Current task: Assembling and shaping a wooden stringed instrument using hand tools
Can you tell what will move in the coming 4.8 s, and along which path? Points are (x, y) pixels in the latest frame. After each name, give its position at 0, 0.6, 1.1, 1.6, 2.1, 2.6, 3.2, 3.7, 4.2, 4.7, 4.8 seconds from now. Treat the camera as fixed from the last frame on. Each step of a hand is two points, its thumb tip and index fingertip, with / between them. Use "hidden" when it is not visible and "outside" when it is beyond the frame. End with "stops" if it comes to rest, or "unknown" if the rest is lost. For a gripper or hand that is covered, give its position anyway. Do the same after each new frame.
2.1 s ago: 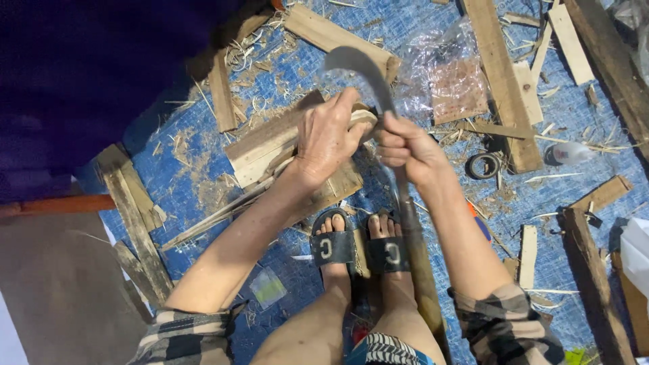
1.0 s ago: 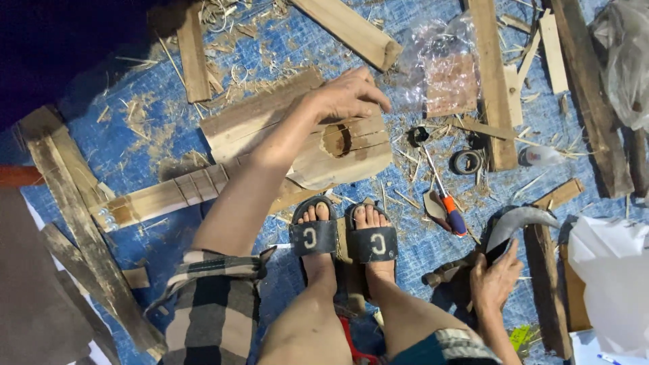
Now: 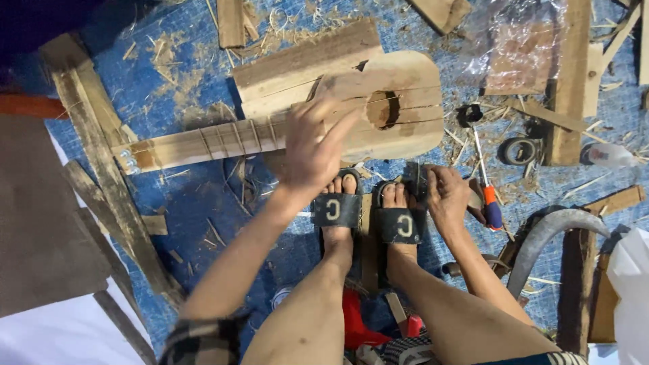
thin wooden peg: hidden hidden hidden hidden (416, 206) (415, 206) (423, 199) (450, 141) (454, 105) (448, 103) (447, 104)
left hand: (336, 124)/(358, 112) (306, 179)/(309, 168) (370, 204)/(363, 197) (321, 197)/(330, 213) (296, 166)/(278, 140) (407, 212)/(405, 206) (417, 195)/(413, 191) (425, 146)/(434, 152) (429, 111)/(429, 111) stops
right hand: (429, 171)/(427, 169) (382, 181)/(384, 168) (388, 198)/(390, 200) (407, 210)/(402, 214) (439, 174)/(407, 164) (445, 177)/(402, 173) (425, 205)/(425, 193) (450, 156)/(448, 152) (445, 116)/(446, 112) stops

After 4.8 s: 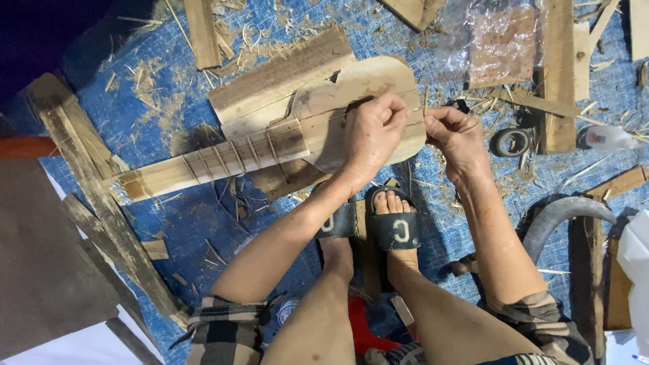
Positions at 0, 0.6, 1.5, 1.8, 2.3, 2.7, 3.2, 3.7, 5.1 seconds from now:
small wooden guitar: (300, 138) (300, 138) (300, 138) (300, 138) (300, 138) (300, 138) (300, 138) (300, 138) (286, 144)
thin wooden peg: (425, 102) (422, 105) (422, 109) (422, 109) (412, 99) (412, 99) (412, 99) (412, 99) hidden
left hand: (407, 114)/(406, 115) (398, 111)/(402, 114) (391, 117)/(395, 121) (384, 115)/(387, 118) (378, 116)/(380, 118) (360, 117)/(362, 119) (336, 127)/(336, 120) (334, 125)/(335, 123) (330, 128)/(332, 130)
right hand: (420, 117)/(421, 113) (415, 118)/(419, 118) (413, 122)/(420, 126) (416, 126)/(421, 125) (441, 112)/(439, 111) (422, 111)/(429, 99) (391, 119)/(419, 98) (390, 118)/(421, 91) (392, 118)/(404, 90)

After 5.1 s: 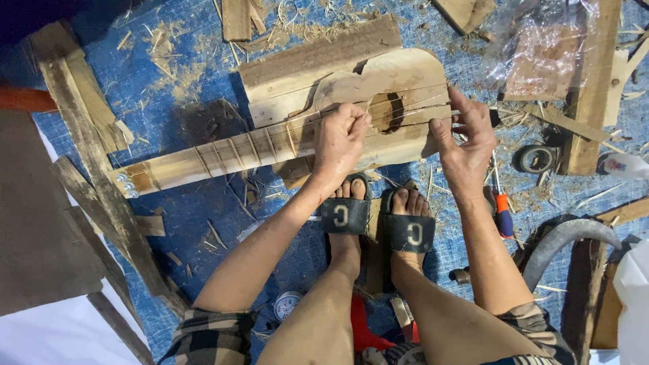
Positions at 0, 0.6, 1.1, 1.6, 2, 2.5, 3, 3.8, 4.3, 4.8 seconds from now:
small wooden guitar: (316, 132) (317, 132) (310, 137) (310, 137) (309, 138) (310, 137) (311, 137) (317, 135) (310, 137) (302, 136)
left hand: (366, 121)/(368, 123) (368, 121)/(370, 123) (358, 118)/(356, 121) (359, 121)/(357, 122) (359, 121)/(357, 123) (359, 119)/(355, 123) (336, 128)/(330, 132) (295, 141)/(291, 145) (285, 145)/(282, 152) (253, 154)/(252, 158)
right hand: (435, 119)/(453, 91) (436, 116)/(449, 92) (427, 115)/(440, 92) (429, 114)/(437, 98) (415, 118)/(429, 97) (425, 115)/(429, 103) (425, 116)/(430, 103) (424, 116)/(433, 98) stops

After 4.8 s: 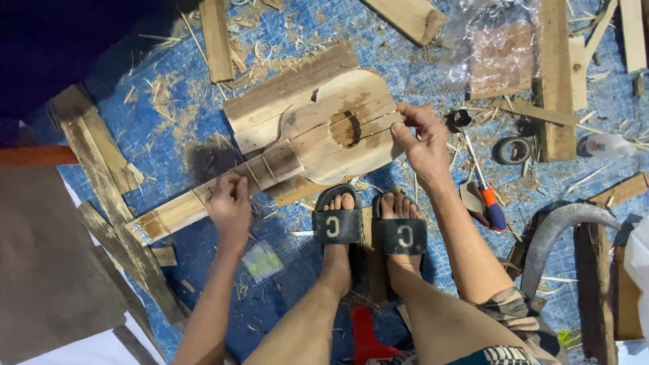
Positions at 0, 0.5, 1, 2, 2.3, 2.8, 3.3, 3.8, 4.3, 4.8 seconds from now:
small wooden guitar: (291, 157) (290, 157) (289, 158) (291, 158) (291, 158) (265, 169) (268, 168) (283, 159) (286, 157) (295, 154)
left hand: (244, 178)/(242, 182) (223, 182)/(224, 184) (225, 187)/(223, 191) (205, 193)/(205, 199) (206, 196)/(205, 200) (154, 253)/(165, 246) (141, 244)/(141, 254) (142, 235)/(140, 245) (133, 234)/(130, 247) (133, 238)/(141, 230)
right hand: (394, 123)/(399, 106) (390, 123)/(392, 106) (389, 124)/(392, 107) (391, 122)/(393, 105) (395, 122)/(397, 104) (369, 129)/(365, 112) (379, 128)/(375, 115) (388, 133)/(379, 118) (387, 129)/(386, 117) (390, 126)/(392, 107)

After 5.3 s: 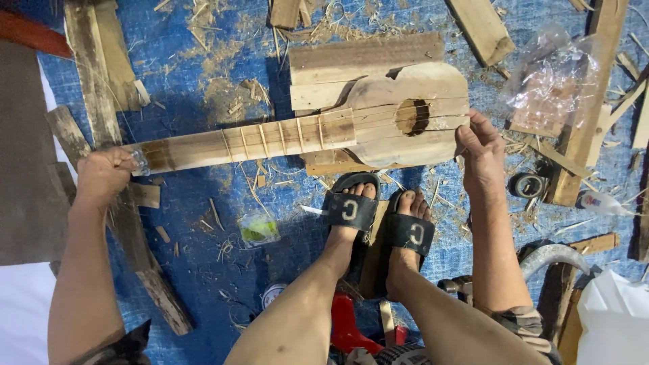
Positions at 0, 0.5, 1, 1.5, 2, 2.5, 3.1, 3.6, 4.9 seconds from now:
left hand: (122, 167)/(130, 171) (132, 164)/(136, 165) (126, 167)/(114, 173) (179, 84)/(209, 27) (463, 98)/(465, 99) (469, 102)/(459, 111) (474, 95)/(465, 109) (468, 73)/(480, 78) (479, 82)/(486, 84)
right hand: (461, 129)/(462, 113) (462, 128)/(462, 113) (462, 127)/(461, 113) (460, 125)/(462, 113) (459, 125)/(461, 111) (468, 136)/(469, 128) (459, 137)/(462, 128) (458, 133)/(463, 113) (451, 132)/(459, 117)

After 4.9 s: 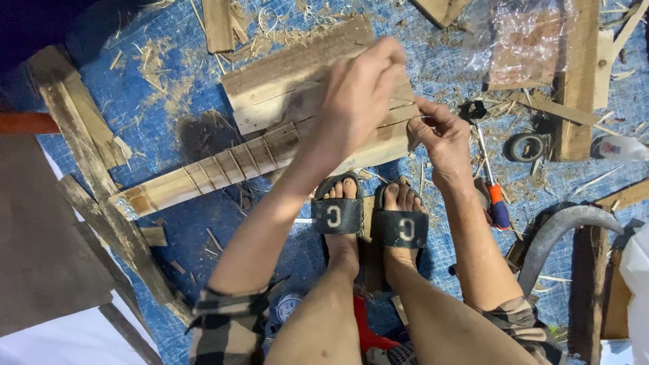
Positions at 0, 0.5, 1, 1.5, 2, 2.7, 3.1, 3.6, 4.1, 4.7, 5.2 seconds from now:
small wooden guitar: (296, 143) (295, 142) (294, 142) (295, 143) (295, 143) (296, 140) (298, 139) (296, 140) (293, 142) (295, 143) (285, 161)
left hand: (395, 73)/(404, 73) (258, 167)/(264, 162) (405, 116)/(413, 68) (400, 101)/(400, 109) (387, 89)/(389, 95) (365, 105)/(373, 96) (357, 115)/(365, 108) (339, 130)/(349, 128) (336, 139)/(344, 124) (281, 161)/(241, 113) (218, 193)/(215, 173)
right hand: (404, 121)/(411, 102) (403, 120)/(411, 100) (409, 123)/(414, 99) (405, 122)/(414, 100) (406, 120)/(412, 103) (406, 122)/(413, 101) (407, 122)/(413, 99) (406, 121)/(413, 100) (407, 122)/(415, 101) (403, 127)/(411, 107) (396, 149)/(403, 122)

